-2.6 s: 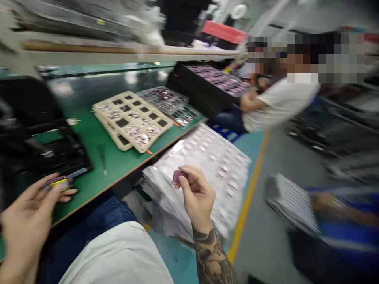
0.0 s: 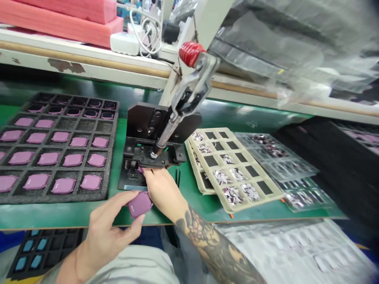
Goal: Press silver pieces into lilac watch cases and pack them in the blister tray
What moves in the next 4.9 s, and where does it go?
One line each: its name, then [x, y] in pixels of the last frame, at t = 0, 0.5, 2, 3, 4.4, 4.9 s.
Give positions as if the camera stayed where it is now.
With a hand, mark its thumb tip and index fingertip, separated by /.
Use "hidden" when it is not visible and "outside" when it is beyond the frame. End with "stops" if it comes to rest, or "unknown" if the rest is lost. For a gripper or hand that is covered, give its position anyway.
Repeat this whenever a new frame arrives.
red-handled press lever: [192, 54] [192, 54] [187, 153] [156, 154] stops
black tweezers: [178, 177] [178, 177] hidden [191, 202] [178, 196] [198, 222]
lilac watch case: [140, 205] [145, 171] hidden hidden hidden hidden
lilac watch case: [142, 170] [167, 190] hidden [68, 126] stops
left hand: [136, 213]/[137, 196] [137, 178]/[144, 171] [80, 122]/[86, 122] unknown
right hand: [147, 177]/[137, 167] [169, 198]/[165, 182] [155, 160]/[162, 157] [189, 203]/[187, 188] [169, 195]/[168, 189] [199, 217]/[195, 222]

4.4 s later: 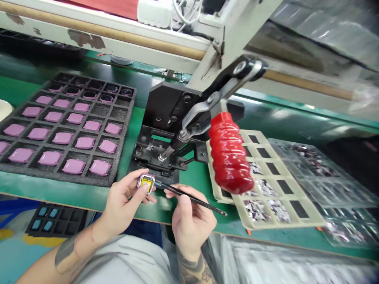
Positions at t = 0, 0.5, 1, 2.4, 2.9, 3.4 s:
black tweezers: [191, 198] [214, 234] [198, 192] stops
lilac watch case: [146, 184] [143, 181] [148, 191] hidden [156, 204] [151, 200]
small silver piece: hidden hidden hidden hidden [228, 199] [158, 192]
right hand: [181, 195]/[181, 188] [218, 230]/[211, 234] [199, 190]/[194, 180] [276, 198]/[270, 196] [233, 208]/[224, 203] [154, 207]/[157, 191]

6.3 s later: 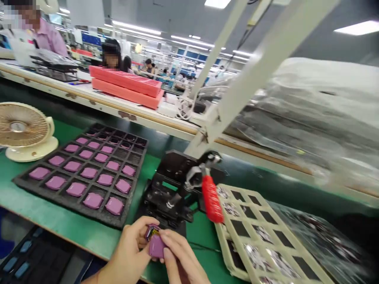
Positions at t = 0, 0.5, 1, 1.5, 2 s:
red-handled press lever: [211, 199] [211, 199] [211, 199] [211, 199] [217, 207]
lilac watch case: [153, 233] [150, 222] [154, 228] [159, 243] [159, 251]
left hand: [164, 242]/[161, 227] [157, 230]/[156, 215] [152, 227]/[155, 219] [155, 244]/[161, 236] [159, 262]/[161, 245]

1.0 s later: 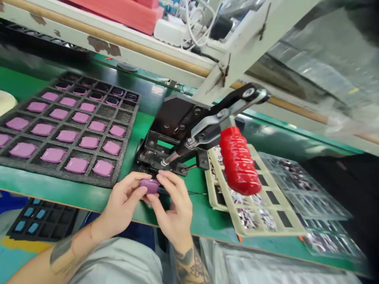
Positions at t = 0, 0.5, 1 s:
red-handled press lever: [239, 161] [239, 161] [242, 168]
lilac watch case: [149, 186] [154, 198] [154, 202]
left hand: [147, 186]/[150, 178] [151, 199]/[157, 192] [154, 211]/[157, 198]
right hand: [153, 192]/[154, 179] [159, 198]/[155, 197] [277, 162]/[208, 112]

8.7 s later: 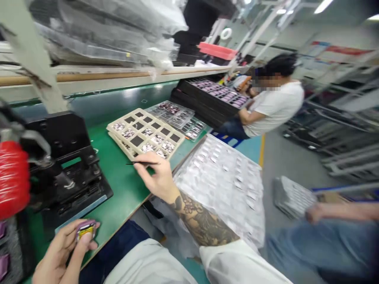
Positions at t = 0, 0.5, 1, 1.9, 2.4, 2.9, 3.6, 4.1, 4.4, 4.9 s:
red-handled press lever: [12, 180] [12, 180] [12, 180] [12, 180] [12, 180] [79, 113] outside stops
black tweezers: [142, 163] [127, 180] stops
lilac watch case: [86, 231] [79, 232] [72, 233] [61, 226] [61, 233] [87, 232] [42, 248] [69, 226] [72, 223] [68, 224]
lilac watch back cover: hidden hidden [257, 198] [67, 222] hidden hidden hidden hidden hidden hidden
small silver piece: hidden hidden hidden hidden hidden hidden hidden hidden [142, 149] [79, 214]
right hand: [134, 167]/[130, 165] [224, 188]/[215, 181] [241, 195]/[243, 182] [81, 223]/[67, 206] [83, 215]/[70, 210] unknown

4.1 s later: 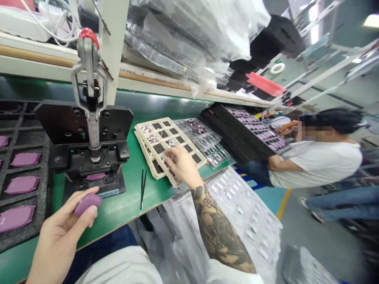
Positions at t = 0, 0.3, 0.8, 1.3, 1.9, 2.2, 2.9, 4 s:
red-handled press lever: [88, 37] [88, 37] [88, 37] [88, 37] [88, 37] [88, 37] [88, 37] [99, 44]
lilac watch case: [95, 177] [95, 177] [95, 177] [95, 177] [93, 175] [108, 187] [78, 218] [104, 208]
lilac watch case: [88, 205] [90, 203] [88, 204] [77, 206] [67, 217] [86, 184] [87, 174] [87, 174]
small silver piece: hidden [164, 158] [100, 198] hidden hidden hidden hidden hidden
left hand: [96, 207]/[94, 191] [92, 206]/[89, 198] [92, 201]/[90, 198] [82, 201]/[83, 195] [80, 219]/[81, 202] [92, 189]/[97, 176] [78, 219]/[82, 207] [102, 200]/[111, 179]
right hand: [168, 158]/[166, 155] [169, 157]/[166, 157] [102, 196]/[103, 197] [93, 214]/[84, 201] [102, 178]/[89, 172] [116, 194]/[105, 178] [95, 219]/[83, 205] outside/[88, 28]

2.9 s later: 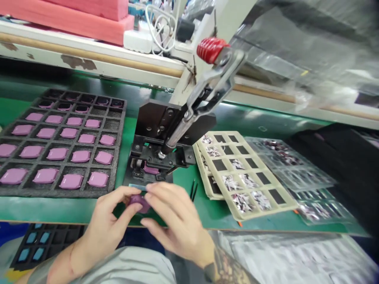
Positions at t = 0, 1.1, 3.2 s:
red-handled press lever: [212, 50] [209, 49] outside
lilac watch case: [139, 204] [153, 204] hidden
left hand: [135, 204]/[139, 195] [152, 196]/[163, 180] [101, 117]/[98, 112]
right hand: [152, 212]/[147, 195] outside/[196, 35] unknown

